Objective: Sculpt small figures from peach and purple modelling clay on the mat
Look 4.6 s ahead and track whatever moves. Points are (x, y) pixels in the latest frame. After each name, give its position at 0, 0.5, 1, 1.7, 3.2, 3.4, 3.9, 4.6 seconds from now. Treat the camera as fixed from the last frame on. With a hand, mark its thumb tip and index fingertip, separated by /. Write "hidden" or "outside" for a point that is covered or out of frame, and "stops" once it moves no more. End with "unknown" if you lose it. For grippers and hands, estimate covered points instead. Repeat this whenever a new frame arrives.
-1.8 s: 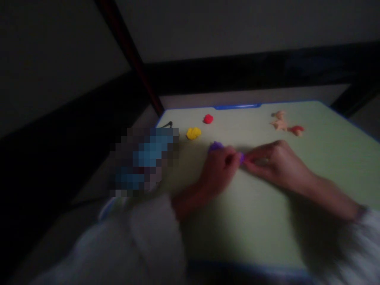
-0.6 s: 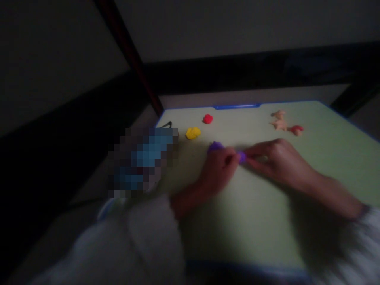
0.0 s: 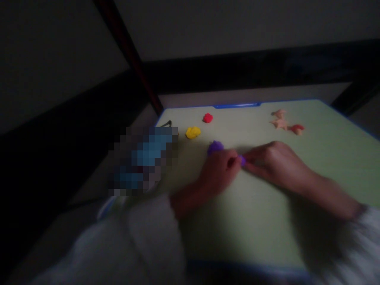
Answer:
small purple clay piece: (242, 161) (242, 161) (243, 162) (241, 150) (239, 154) stops
left hand: (241, 160)/(233, 170) (240, 160)/(233, 170) (241, 160)/(234, 170) (242, 154)/(239, 159) (239, 157)/(236, 160) (239, 157)/(236, 161) (239, 159)/(237, 161) (238, 156)/(235, 159)
right hand: (244, 163)/(244, 166) (244, 161)/(244, 163) (244, 162)/(250, 169) (246, 155)/(248, 161) unknown

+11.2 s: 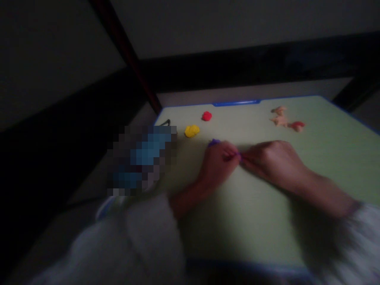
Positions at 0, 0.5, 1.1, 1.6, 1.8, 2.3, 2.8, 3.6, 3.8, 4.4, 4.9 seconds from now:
left hand: (238, 158)/(239, 157) (238, 157)/(238, 156) (237, 155)/(237, 152) (237, 156)/(238, 152) (237, 156)/(237, 153) (237, 158)/(237, 156) (238, 158)/(238, 154) (237, 156)/(236, 151) (238, 156)/(236, 150) (237, 156)/(234, 146) (237, 158)/(236, 150)
right hand: (244, 160)/(250, 164) (244, 158)/(248, 162) (248, 152)/(245, 151) (244, 156)/(242, 155) (244, 157)/(245, 158) (244, 158)/(248, 163) (244, 158)/(249, 163) (249, 154)/(243, 155) (248, 155)/(245, 156) (244, 157)/(247, 159) (246, 159)/(250, 163)

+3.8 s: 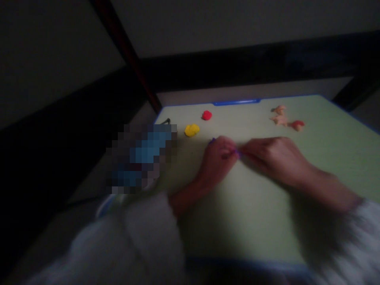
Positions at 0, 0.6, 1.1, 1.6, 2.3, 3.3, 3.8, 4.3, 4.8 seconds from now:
right hand: (247, 154)/(244, 155) (243, 156)/(247, 158) (245, 157)/(249, 162) (245, 154)/(243, 153) (245, 154)/(243, 153) (249, 150)/(247, 150) (247, 152)/(248, 155) (245, 157)/(247, 160) (245, 157)/(249, 161)

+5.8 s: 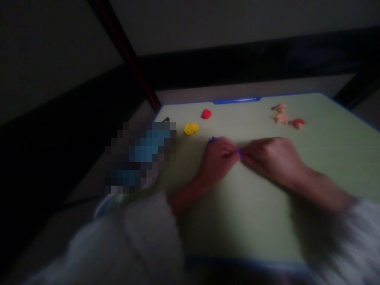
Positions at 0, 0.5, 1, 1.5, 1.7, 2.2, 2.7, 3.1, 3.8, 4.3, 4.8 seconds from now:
small purple clay piece: (239, 153) (237, 150) (238, 156) (239, 157) (238, 157) (237, 148) (239, 143) (241, 141) (239, 142) (242, 145) (245, 149)
left hand: (238, 157)/(235, 153) (235, 153)/(236, 150) (236, 157)/(236, 153) (236, 157)/(236, 153) (236, 158)/(237, 151) (236, 150)/(232, 141) (237, 144)/(231, 135) (234, 143)/(236, 142) (238, 146)/(232, 134) (244, 149)/(233, 138) (237, 156)/(239, 152)
right hand: (243, 154)/(248, 158) (247, 149)/(249, 150) (245, 154)/(246, 157) (244, 156)/(249, 162) (244, 157)/(250, 162) (242, 148)/(240, 148) (236, 150)/(244, 144) (247, 145)/(242, 141) (249, 134)/(250, 132) (242, 141)/(244, 145) (240, 144)/(247, 148)

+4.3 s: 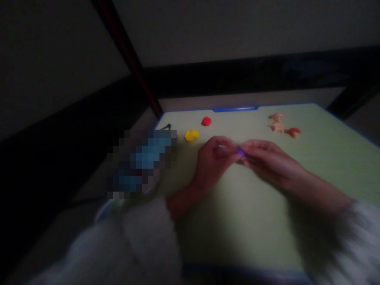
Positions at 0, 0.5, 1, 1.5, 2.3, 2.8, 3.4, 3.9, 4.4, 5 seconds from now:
small purple clay piece: (240, 152) (243, 156) (243, 159) (243, 161) (245, 165) (244, 161) (243, 157) (241, 154) (241, 159) (241, 158)
left hand: (242, 157)/(232, 145) (236, 163)/(238, 159) (234, 162)/(234, 163) (239, 163)/(232, 164) (240, 164)/(237, 163) (239, 162)/(234, 163) (239, 150)/(234, 161) (233, 147)/(232, 159) (237, 161)/(233, 165) (236, 162)/(234, 163)
right hand: (240, 149)/(243, 152) (239, 152)/(245, 156) (239, 151)/(243, 156) (238, 153)/(239, 157) (235, 161)/(238, 157) (238, 153)/(239, 153) (238, 151)/(239, 147) (242, 153)/(245, 152) (241, 157)/(240, 152) (241, 161)/(239, 150)

